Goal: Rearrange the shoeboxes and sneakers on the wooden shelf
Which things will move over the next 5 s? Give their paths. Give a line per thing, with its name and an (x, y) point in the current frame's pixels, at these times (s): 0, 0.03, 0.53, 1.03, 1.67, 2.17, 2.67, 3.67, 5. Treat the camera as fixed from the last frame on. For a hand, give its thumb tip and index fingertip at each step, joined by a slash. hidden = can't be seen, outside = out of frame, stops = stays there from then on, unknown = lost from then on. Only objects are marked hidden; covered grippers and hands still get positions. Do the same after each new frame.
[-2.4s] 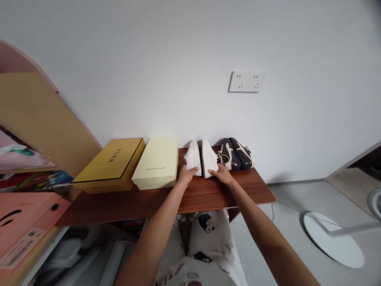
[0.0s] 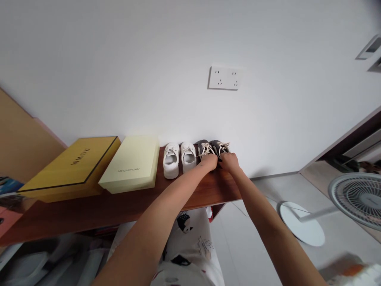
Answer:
yellow shoebox with black trim: (76, 166) (76, 166) (76, 166) (76, 166) (65, 166) (60, 164) (75, 168) stops
left hand: (214, 169)/(214, 163) (214, 169)/(214, 163) (216, 168)/(218, 158) (118, 193)/(114, 186) (46, 180)/(33, 183) (70, 198)/(73, 194) (76, 200)/(78, 201) (170, 163)/(169, 163) (213, 164)/(205, 155)
right hand: (219, 163)/(221, 160) (219, 163)/(221, 160) (221, 161)/(222, 157) (161, 191)/(165, 189) (124, 171)/(136, 171) (116, 189)/(113, 187) (120, 195)/(118, 195) (194, 162)/(198, 161) (234, 160)/(237, 158)

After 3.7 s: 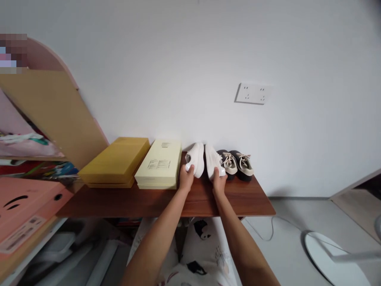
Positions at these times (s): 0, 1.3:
left hand: (193, 166)/(192, 166) (234, 173)/(226, 162)
right hand: (216, 168)/(219, 167) (257, 171)/(259, 170)

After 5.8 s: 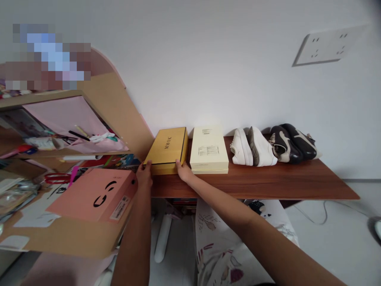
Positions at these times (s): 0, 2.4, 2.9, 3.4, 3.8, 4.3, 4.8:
left hand: (150, 161)/(148, 161) (201, 165)/(200, 160) (200, 167)/(198, 165) (196, 156)/(193, 154) (193, 154)/(191, 152) (207, 165)/(197, 159) (246, 158)/(232, 152)
right hand: (176, 159)/(181, 162) (226, 149)/(227, 139) (241, 159)/(234, 155) unknown

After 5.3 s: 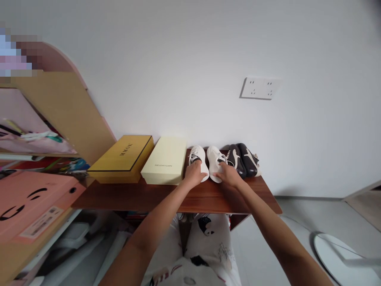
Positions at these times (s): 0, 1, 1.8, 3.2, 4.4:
left hand: (206, 175)/(202, 165) (207, 173)/(206, 164) (244, 177)/(241, 169) (151, 195)/(149, 196) (121, 184)/(125, 183)
right hand: (214, 176)/(217, 168) (217, 171)/(218, 167) (251, 170)/(253, 166) (211, 204)/(213, 197) (152, 185)/(147, 183)

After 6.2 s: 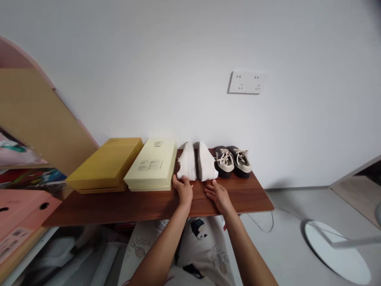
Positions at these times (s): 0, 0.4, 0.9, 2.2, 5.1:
yellow shoebox with black trim: (108, 164) (108, 164) (108, 164) (108, 164) (97, 167)
left hand: (185, 180)/(176, 176) (226, 187)/(224, 175) (226, 160)/(225, 161) (110, 202)/(107, 196) (64, 182)/(79, 179)
right hand: (214, 182)/(210, 184) (242, 168)/(251, 163) (254, 168)/(254, 169) (221, 200)/(226, 194) (86, 174)/(110, 169)

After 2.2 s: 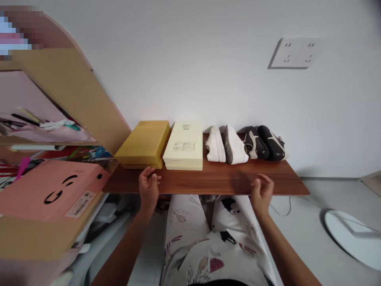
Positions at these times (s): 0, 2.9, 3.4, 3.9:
left hand: (156, 175)/(151, 170) (115, 156)/(124, 154) (117, 160)/(118, 160) (122, 154)/(116, 153)
right hand: (257, 180)/(259, 175) (135, 150)/(148, 148) (145, 152)/(150, 145) (147, 153)/(154, 157)

